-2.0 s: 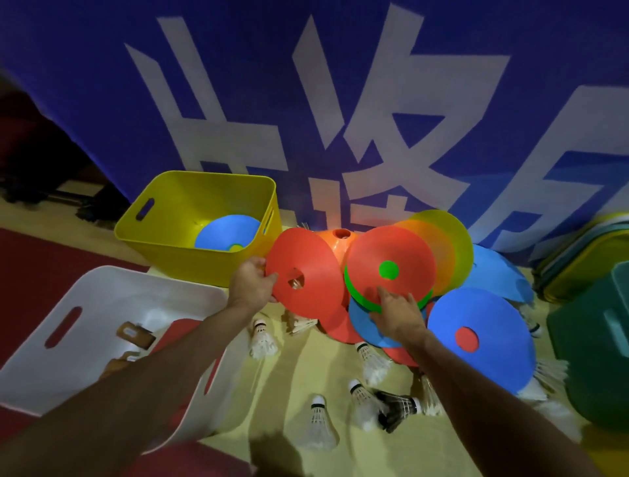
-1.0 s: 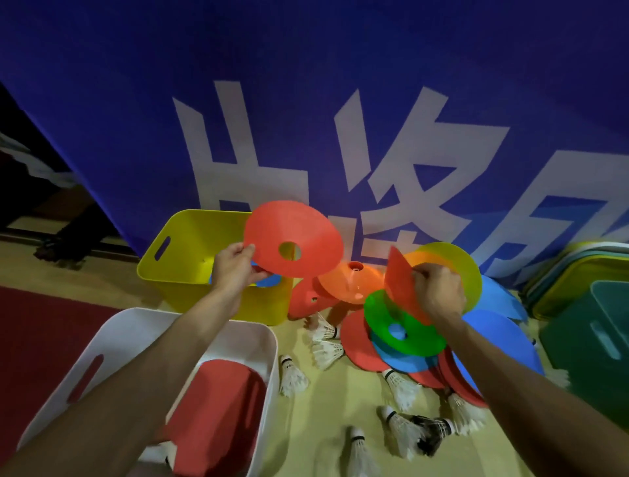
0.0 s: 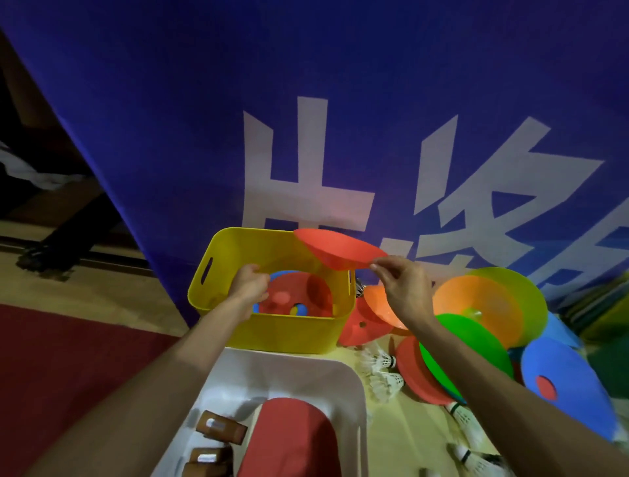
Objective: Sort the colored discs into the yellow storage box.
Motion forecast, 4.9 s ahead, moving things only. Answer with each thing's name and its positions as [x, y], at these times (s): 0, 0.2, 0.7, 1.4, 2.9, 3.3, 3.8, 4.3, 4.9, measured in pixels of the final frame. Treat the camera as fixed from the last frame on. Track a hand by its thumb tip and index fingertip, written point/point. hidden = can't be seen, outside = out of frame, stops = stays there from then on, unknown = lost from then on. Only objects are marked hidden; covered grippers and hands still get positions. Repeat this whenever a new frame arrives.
red cone disc: [339, 249] [316, 257] [300, 296] [300, 296] [300, 296] [300, 296] [300, 296] hidden hidden
green cone disc: [470, 352] [470, 352] [470, 352] [470, 352] [473, 337] [466, 299] [330, 254] [314, 304] [314, 304]
blue cone disc: [567, 387] [567, 387] [567, 387] [567, 387] [558, 381] [536, 361] [432, 253] [338, 244] [295, 293]
left hand: [265, 281]/[258, 267] [249, 272]/[249, 259] [285, 271]/[290, 261] [438, 338]/[438, 332] [444, 345]/[432, 328] [434, 309]/[429, 294] [297, 266]/[288, 254] [270, 284]/[258, 273] [259, 269]/[266, 258]
right hand: [374, 265]/[371, 261] [347, 268]/[346, 264] [361, 294]/[354, 281] [526, 362]/[515, 352] [549, 390]/[553, 405] [570, 344]/[556, 339] [460, 263]/[457, 252] [370, 261]/[367, 249] [338, 290]/[331, 271]

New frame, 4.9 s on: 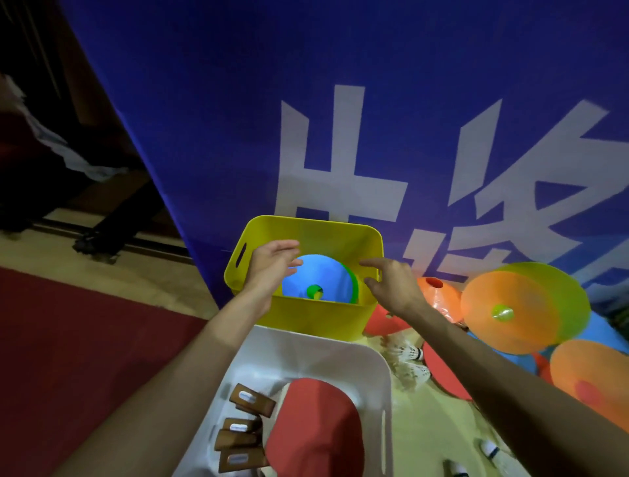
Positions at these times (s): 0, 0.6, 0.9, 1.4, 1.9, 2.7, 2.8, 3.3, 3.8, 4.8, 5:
orange cone disc: [593, 382] [593, 382] [593, 382] [598, 387] [599, 363] [604, 322] [604, 315] [550, 270] [417, 252] [329, 283] [329, 283]
orange cone disc: [509, 312] [509, 312] [509, 312] [509, 312] [509, 312] [508, 312] [512, 313] [474, 271] [357, 242] hidden hidden
left hand: [291, 253]/[298, 243] [453, 306]/[472, 301] [528, 342]/[545, 341] [541, 365]/[552, 363] [524, 349]/[534, 347] [480, 328]/[474, 330] [479, 327]/[477, 325] [460, 280]/[449, 269] [338, 247]/[329, 242] [317, 247]/[321, 240] [376, 258]/[389, 252]
right hand: [367, 277]/[361, 259] [516, 337]/[512, 325] [572, 390]/[576, 376] [600, 406]/[595, 413] outside outside outside outside [476, 286]/[485, 278] [399, 284]/[398, 278] [453, 305]/[449, 296]

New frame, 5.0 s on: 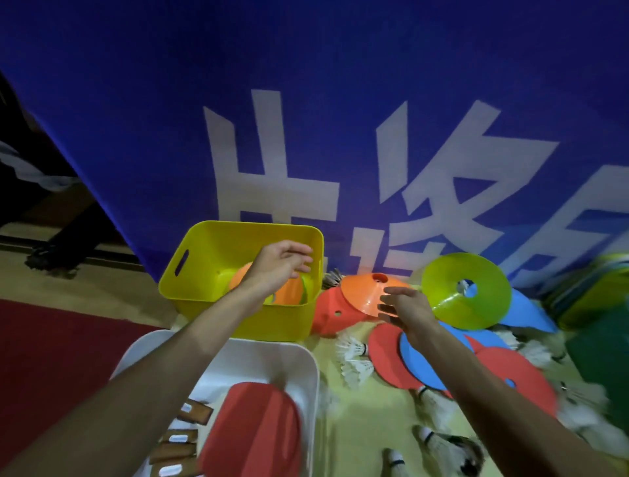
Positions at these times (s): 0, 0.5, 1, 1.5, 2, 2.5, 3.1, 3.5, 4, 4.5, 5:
yellow cone disc: [466, 290] [466, 290] [471, 290] [468, 291] [476, 297] [483, 295] [468, 300] [470, 281] [419, 239] [365, 231] [332, 249]
orange cone disc: [372, 293] [372, 293] [372, 293] [382, 295] [381, 293] [381, 295] [374, 291] [383, 296] [336, 247] [269, 241] [272, 281]
left hand: [300, 258]/[312, 252] [422, 287]/[434, 281] [412, 296]/[422, 293] [374, 304]/[365, 313] [378, 301]/[372, 310] [378, 310]/[370, 314] [375, 303]/[374, 306] [382, 297]/[375, 294] [338, 226]/[337, 218] [272, 255]/[272, 247] [246, 264]/[250, 258]
right hand: [384, 299]/[381, 291] [491, 324]/[488, 318] [496, 308]/[504, 309] [497, 309]/[500, 313] [517, 314]/[514, 316] [531, 314]/[526, 314] [515, 319]/[510, 321] [522, 309]/[518, 310] [468, 270]/[455, 269] [401, 260]/[396, 258] [364, 267]/[364, 265]

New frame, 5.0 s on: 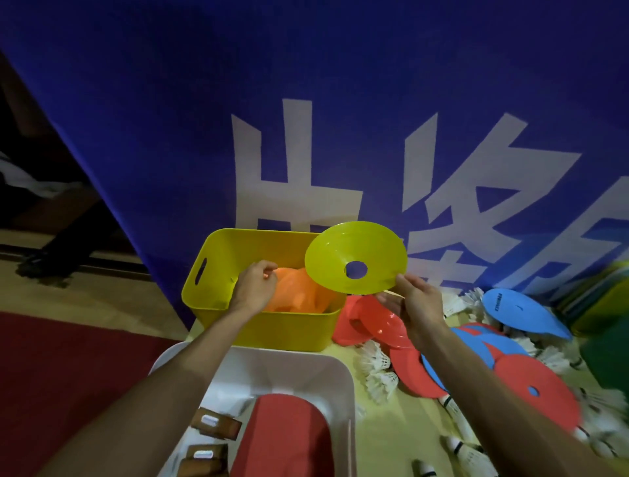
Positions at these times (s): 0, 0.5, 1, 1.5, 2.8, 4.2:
yellow cone disc: [356, 258] [307, 293] stops
orange cone disc: [295, 290] [266, 289] stops
red cone disc: [384, 322] [384, 322] [384, 322] [384, 322] [401, 307] [342, 253]
left hand: [272, 273]/[275, 266] [264, 271]/[272, 265] [369, 290]/[379, 288] [413, 334]/[422, 331] [411, 302]/[407, 301] [352, 286]/[348, 272]
right hand: [395, 276]/[393, 274] [350, 300]/[347, 297] [445, 332]/[440, 327] [509, 356]/[501, 354] [498, 347]/[492, 348] [399, 272]/[393, 265]

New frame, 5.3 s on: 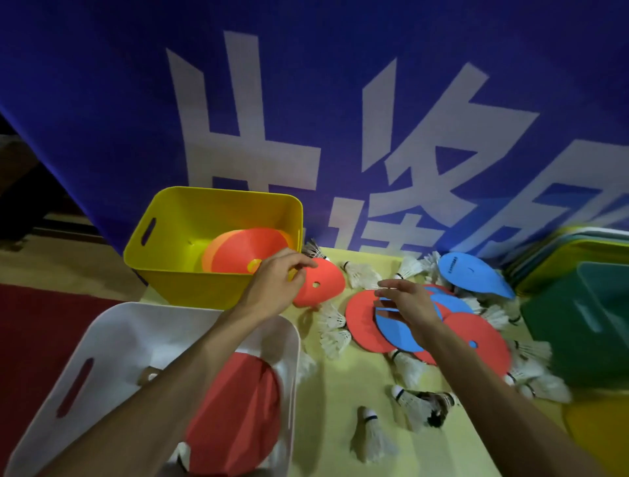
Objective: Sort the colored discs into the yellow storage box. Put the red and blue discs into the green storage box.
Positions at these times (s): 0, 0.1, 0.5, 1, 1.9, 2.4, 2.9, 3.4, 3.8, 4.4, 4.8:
flat red disc: [476, 344] [476, 344] [476, 344] [476, 344] [482, 340] [488, 305] [588, 286] outside [615, 323] [604, 337] [604, 337]
flat blue disc: [400, 325] [400, 325] [400, 325] [400, 325] [415, 317] [406, 309] [489, 289] [589, 289] [578, 288] [606, 291] outside
left hand: [301, 270]/[316, 264] [319, 280]/[331, 273] [396, 330]/[407, 326] [405, 340]/[397, 332] [408, 317]/[400, 317] [402, 301]/[395, 287] [485, 299]/[475, 283] [593, 299]/[581, 279] [584, 296]/[559, 275] [603, 299]/[589, 278] outside
right hand: [383, 292]/[378, 287] [399, 299]/[394, 295] [469, 341]/[464, 336] [490, 363]/[495, 354] [510, 347]/[503, 334] [528, 304]/[518, 291] [628, 291]/outside outside outside/[624, 304] [619, 324]/[607, 322] outside

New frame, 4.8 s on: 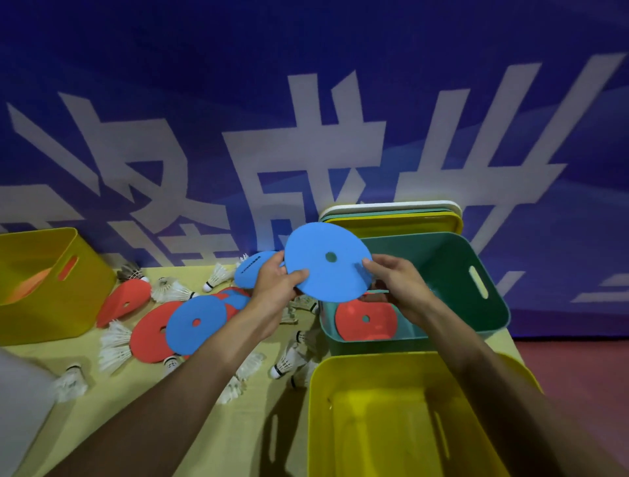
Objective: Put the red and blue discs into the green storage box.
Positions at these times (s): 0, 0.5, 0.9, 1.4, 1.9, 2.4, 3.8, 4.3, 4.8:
flat blue disc: [328, 262] [371, 268] [361, 308] [359, 318] [359, 318] [359, 318] hidden hidden hidden
flat blue disc: [197, 324] [197, 324] [197, 324] [197, 324] [197, 324] [197, 324] [133, 325] [82, 317] [131, 292]
flat red disc: [213, 348] [213, 348] [213, 348] [213, 348] [213, 348] [213, 348] [205, 334] [173, 328] [228, 279]
left hand: [308, 271]/[302, 253] [303, 274]/[306, 263] [262, 291]/[270, 281] [252, 293]/[260, 283] [196, 301]/[204, 296] [157, 326]/[166, 317] [129, 327]/[124, 313] [83, 323]/[79, 308] [136, 304]/[117, 281]
right hand: [362, 261]/[357, 262] [404, 279]/[404, 263] [390, 305]/[382, 290] [385, 298]/[385, 291] [296, 252]/[296, 242] [221, 306]/[223, 301] [217, 337]/[242, 319] [198, 310]/[194, 305] [270, 270]/[262, 256]

